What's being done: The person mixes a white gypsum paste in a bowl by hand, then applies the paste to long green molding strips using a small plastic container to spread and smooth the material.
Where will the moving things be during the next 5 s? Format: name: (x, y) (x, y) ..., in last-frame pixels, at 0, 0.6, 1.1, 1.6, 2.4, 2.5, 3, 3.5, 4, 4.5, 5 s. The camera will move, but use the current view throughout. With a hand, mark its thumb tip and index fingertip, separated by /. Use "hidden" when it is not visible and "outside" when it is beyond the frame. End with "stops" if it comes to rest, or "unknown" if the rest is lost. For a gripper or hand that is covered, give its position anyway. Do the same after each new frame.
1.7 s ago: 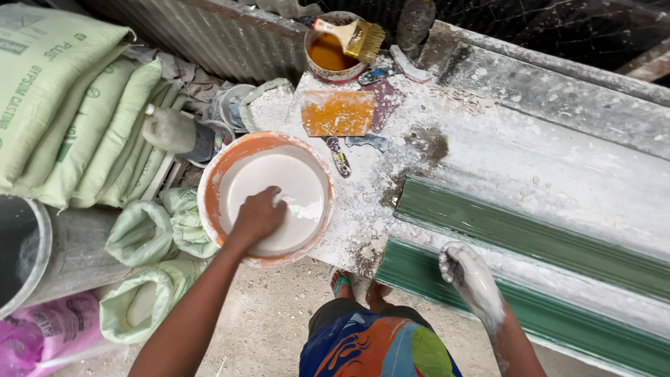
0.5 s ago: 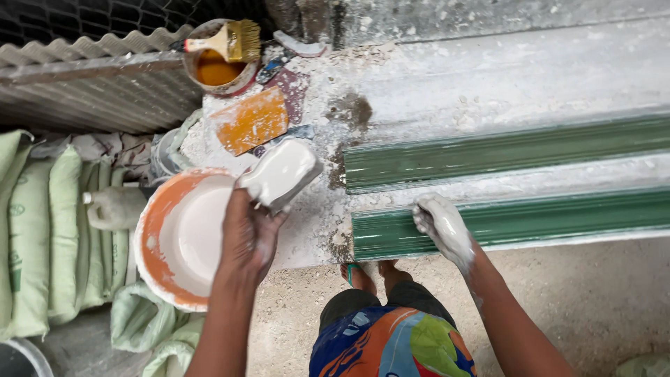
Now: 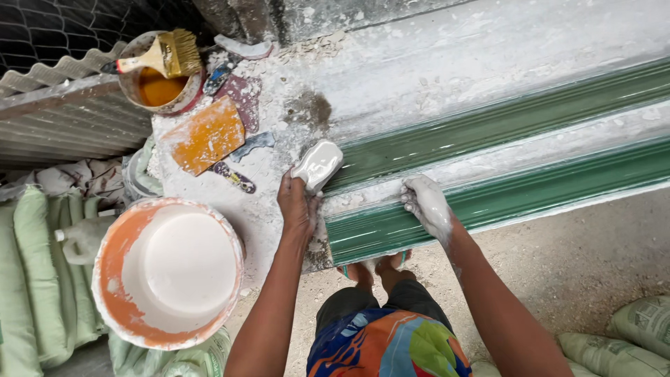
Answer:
small white plastic scoop container: (317, 167) (341, 165) (573, 100) outside outside outside outside outside outside (653, 172) (426, 222)
left hand: (306, 181)/(300, 171) (322, 182)/(308, 169) (530, 117)/(516, 102) outside outside outside outside outside outside (626, 181)/(616, 174) (434, 232)/(431, 223)
right hand: (408, 188)/(405, 188) (479, 178)/(475, 178) (651, 143)/(644, 143) outside outside outside outside outside outside outside (509, 181)/(497, 187)

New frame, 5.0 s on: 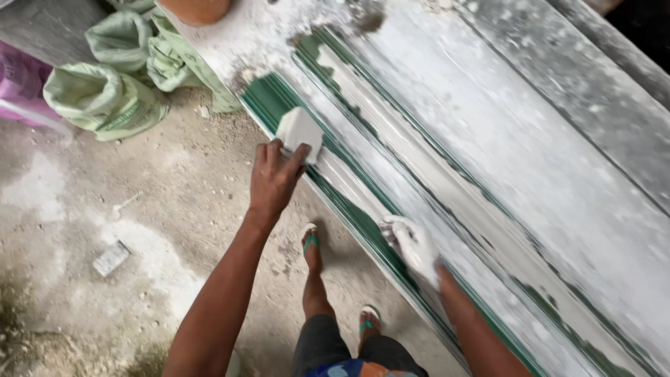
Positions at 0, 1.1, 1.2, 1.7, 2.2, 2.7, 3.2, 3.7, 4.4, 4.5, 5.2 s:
small white plastic scoop container: (299, 134) (304, 39) (307, 39) (250, 29) (235, 33) stops
left hand: (306, 176)/(308, 157) (308, 88)/(311, 76) (310, 87)/(315, 78) (260, 65)/(238, 59) (356, 98)/(327, 81) (398, 151)/(365, 131) (558, 319)/(524, 297) outside outside outside outside
right hand: (392, 234)/(382, 229) (358, 115)/(350, 117) (365, 102)/(357, 106) (359, 62)/(346, 62) (331, 76)/(325, 66) (375, 143)/(367, 128) (548, 321)/(529, 297) outside outside outside outside

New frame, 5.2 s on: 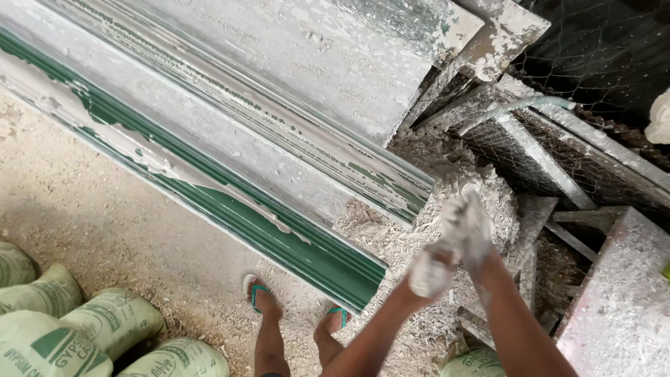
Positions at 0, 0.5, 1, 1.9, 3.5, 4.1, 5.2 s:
left hand: (462, 275)/(464, 267) (367, 218)/(377, 217) (401, 224)/(403, 225) (161, 218)/(188, 203) outside outside (70, 58)/(42, 52)
right hand: (472, 202)/(464, 206) (437, 153)/(432, 169) (424, 186)/(430, 193) (314, 187)/(311, 197) outside outside (39, 56)/(34, 48)

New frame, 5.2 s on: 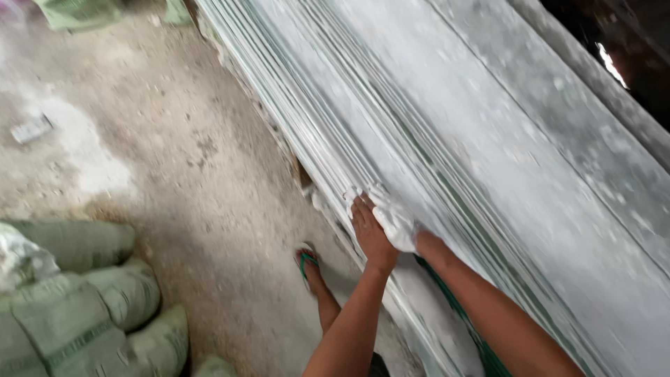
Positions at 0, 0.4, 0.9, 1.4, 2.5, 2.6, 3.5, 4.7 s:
left hand: (392, 221)/(366, 200) (470, 353)/(441, 326) outside outside outside outside/(326, 369) (171, 100)/(181, 112) outside
right hand: (375, 215)/(365, 199) (456, 349)/(441, 324) outside outside (463, 374)/(474, 345) (434, 331)/(443, 300) (256, 54)/(264, 29) outside

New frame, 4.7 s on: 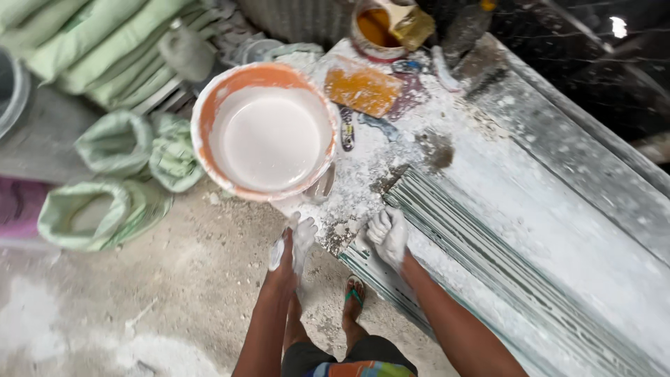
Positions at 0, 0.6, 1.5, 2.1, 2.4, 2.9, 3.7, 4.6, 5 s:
small white plastic scoop container: (321, 184) (321, 187) (271, 131) (274, 142) (268, 129) (346, 124) (391, 172) (460, 224) (597, 337)
left hand: (289, 232)/(298, 220) (313, 213)/(308, 205) (272, 139)/(254, 110) (262, 134)/(250, 131) (236, 120)/(249, 130) (307, 108)/(322, 117) (391, 170)/(379, 160) (460, 221)/(465, 205) (585, 334)/(595, 315)
right hand: (388, 208)/(389, 230) (418, 266)/(405, 261) (422, 256)/(417, 256) (435, 269)/(430, 265) (435, 275)/(430, 271) (439, 287)/(435, 284) (443, 279)/(439, 274) (499, 326)/(494, 321) outside

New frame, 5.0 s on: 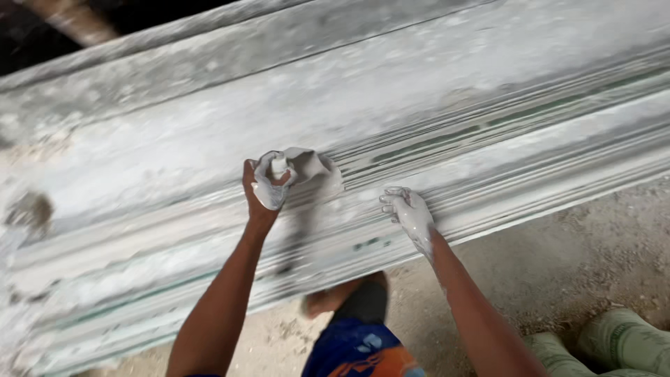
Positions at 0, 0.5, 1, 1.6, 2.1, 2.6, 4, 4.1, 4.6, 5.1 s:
small white plastic scoop container: (307, 170) (485, 87) outside outside outside outside outside outside outside outside
left hand: (298, 177)/(279, 163) (475, 105)/(470, 87) outside outside outside outside/(658, 100) outside outside outside outside
right hand: (387, 200)/(385, 198) (550, 154)/(541, 152) outside outside outside outside (248, 284)/(250, 294) (217, 288)/(220, 296) (113, 297)/(119, 302) (72, 286)/(77, 295)

